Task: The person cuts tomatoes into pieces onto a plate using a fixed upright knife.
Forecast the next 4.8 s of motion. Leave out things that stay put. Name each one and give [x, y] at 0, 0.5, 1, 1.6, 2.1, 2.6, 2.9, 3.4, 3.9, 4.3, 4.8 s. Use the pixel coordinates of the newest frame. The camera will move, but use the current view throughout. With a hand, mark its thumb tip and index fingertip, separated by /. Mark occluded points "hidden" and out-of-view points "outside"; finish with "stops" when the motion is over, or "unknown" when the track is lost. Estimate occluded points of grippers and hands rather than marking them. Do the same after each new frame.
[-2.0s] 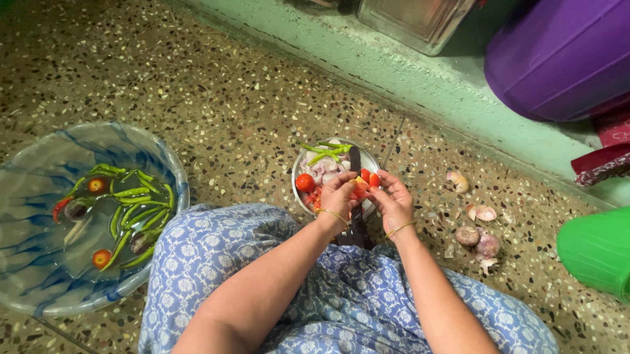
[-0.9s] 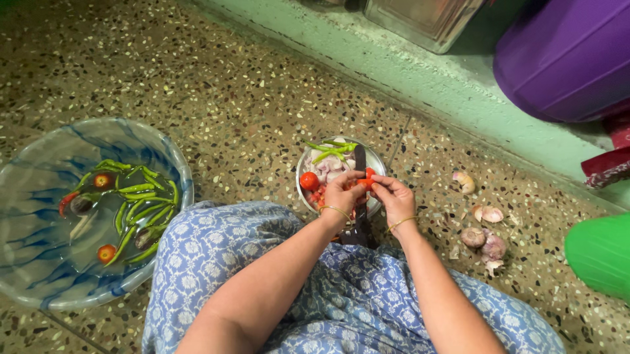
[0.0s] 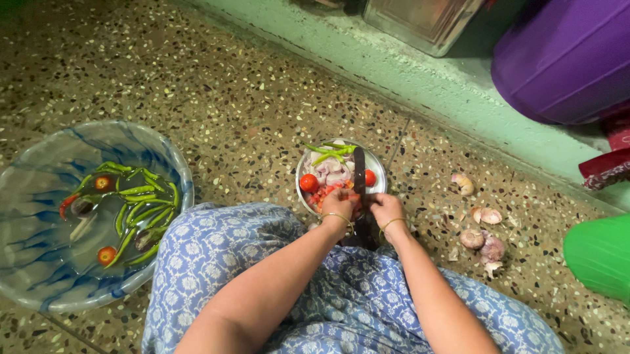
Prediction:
sliced red tomato pieces: [359, 205] [363, 186] [365, 189] [357, 204] [365, 189] [365, 190] [363, 198] [356, 195] [349, 192] [355, 190] [358, 194]
left hand: [356, 196]/[355, 194] [361, 186]/[361, 180] [365, 189]/[365, 188] [359, 202]/[357, 201] [365, 189]/[364, 187] [365, 191]/[364, 190] [363, 197]/[361, 196] [353, 201]/[352, 200] [331, 172]/[350, 176] [340, 176]/[357, 179] [349, 180]/[357, 182]
right hand: [371, 205]/[364, 199] [373, 189]/[371, 177] [374, 188]/[372, 184] [370, 205]/[364, 199] [373, 191]/[370, 183] [372, 192]/[370, 186] [371, 196]/[368, 192] [373, 205]/[368, 197] [368, 193]/[369, 184] [362, 198]/[363, 185] [369, 191]/[366, 186]

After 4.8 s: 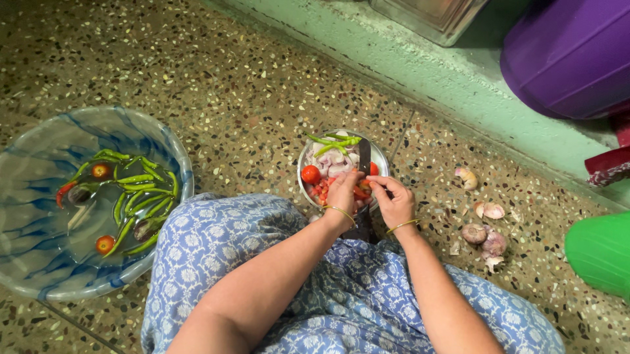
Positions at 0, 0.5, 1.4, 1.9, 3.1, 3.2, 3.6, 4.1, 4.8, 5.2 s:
left hand: [353, 172]/[361, 174] [365, 179]/[367, 177] [372, 181]/[370, 181] [370, 192]/[362, 191] [363, 198]/[359, 197] [360, 197]/[358, 197] [355, 180]/[358, 186] [336, 165]/[357, 168] [355, 170]/[359, 173] [367, 178]/[369, 176]
right hand: [374, 184]/[371, 179] [377, 183]/[376, 174] [380, 182]/[377, 175] [373, 199]/[370, 190] [372, 206]/[368, 201] [374, 200]/[368, 194] [381, 186]/[379, 181] [360, 194]/[358, 181] [379, 179]/[377, 168] [378, 181]/[375, 175]

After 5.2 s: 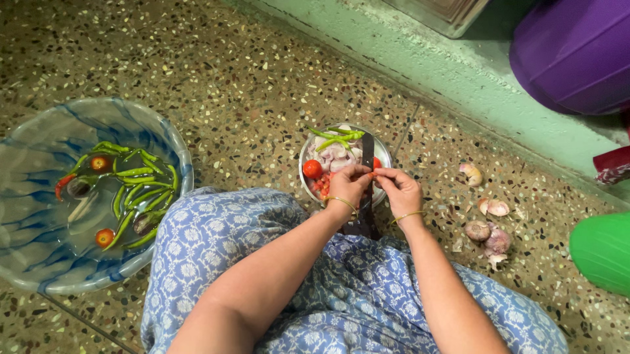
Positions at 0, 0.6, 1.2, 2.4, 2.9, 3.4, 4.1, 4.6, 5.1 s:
sliced red tomato pieces: [372, 175] [373, 176] [375, 178] hidden [357, 180] [376, 174] [379, 179] [382, 183] [378, 174]
left hand: [370, 174]/[371, 172] [365, 189]/[364, 189] [368, 173]/[373, 171] [355, 169]/[357, 175] [337, 157]/[361, 164] [369, 172]/[371, 168] [370, 184]/[369, 183] [362, 177]/[363, 173] [375, 174]/[373, 169]
right hand: [381, 178]/[378, 171] [378, 198]/[374, 191] [382, 176]/[382, 163] [387, 175]/[386, 166] [363, 183]/[362, 171] [383, 174]/[383, 165] [377, 189]/[375, 182] [390, 181]/[387, 173] [386, 172]/[387, 164]

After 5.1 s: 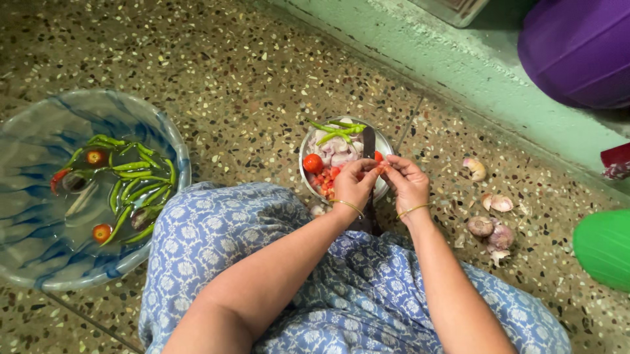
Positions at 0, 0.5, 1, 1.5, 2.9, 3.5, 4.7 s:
sliced red tomato pieces: [381, 169] [376, 171] [376, 187] [375, 180] hidden [369, 167] hidden
left hand: [378, 170]/[376, 164] [374, 172]/[374, 170] [366, 183]/[365, 182] [380, 181]/[374, 177] [350, 158]/[359, 160] [344, 154]/[372, 162] [366, 185]/[366, 185]
right hand: [390, 167]/[390, 159] [383, 172]/[383, 166] [377, 184]/[376, 178] [382, 174]/[384, 168] [392, 168]/[389, 162] [374, 175]/[375, 162] [377, 194]/[373, 188]

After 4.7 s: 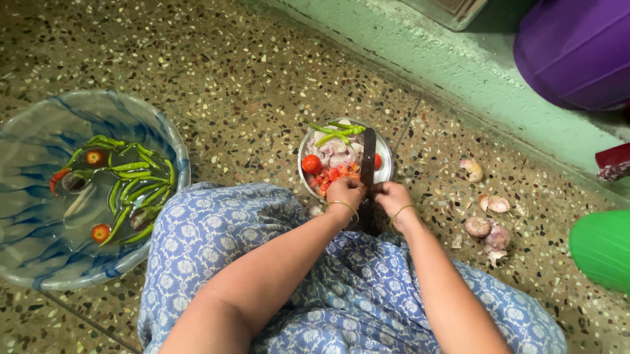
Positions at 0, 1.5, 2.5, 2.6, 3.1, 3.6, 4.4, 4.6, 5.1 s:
red tomato half: [377, 161] [377, 161] [374, 158] [374, 158] [381, 176] [369, 170] [374, 168] [373, 168] [367, 185]
left hand: [364, 188]/[363, 188] [356, 174]/[358, 176] [345, 154]/[349, 151] [344, 153]/[348, 151] [353, 160]/[351, 157] [365, 170]/[363, 163] [371, 177]/[368, 162] [372, 177]/[368, 163] [369, 186]/[362, 179]
right hand: [374, 197]/[370, 191] [382, 187]/[376, 180] [379, 148]/[379, 151] [377, 159]/[374, 150] [382, 187]/[389, 166] [373, 179]/[376, 162] [381, 172]/[378, 162] [381, 173]/[378, 162] [376, 186]/[370, 180]

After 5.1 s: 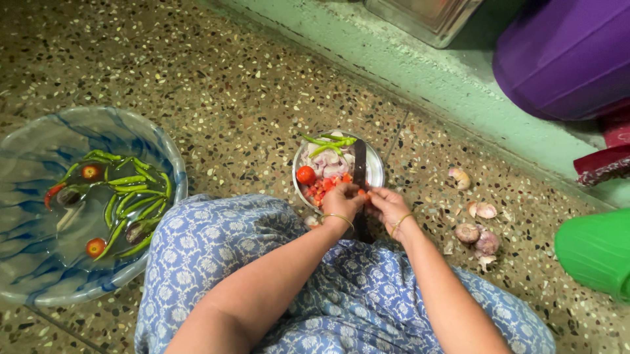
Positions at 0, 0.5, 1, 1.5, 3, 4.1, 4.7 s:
red tomato half: [364, 195] [369, 179] [367, 182] [359, 201] [359, 199] [362, 185] [365, 182]
left hand: [365, 196]/[358, 189] [370, 188]/[365, 178] [371, 190]/[365, 176] [368, 203]/[356, 198] [366, 202]/[356, 193] [372, 192]/[366, 180] [370, 188]/[365, 176]
right hand: [372, 196]/[366, 189] [376, 183]/[373, 172] [376, 183]/[371, 174] [368, 203]/[363, 205] [363, 210]/[358, 206] [374, 188]/[371, 181] [378, 183]/[377, 172]

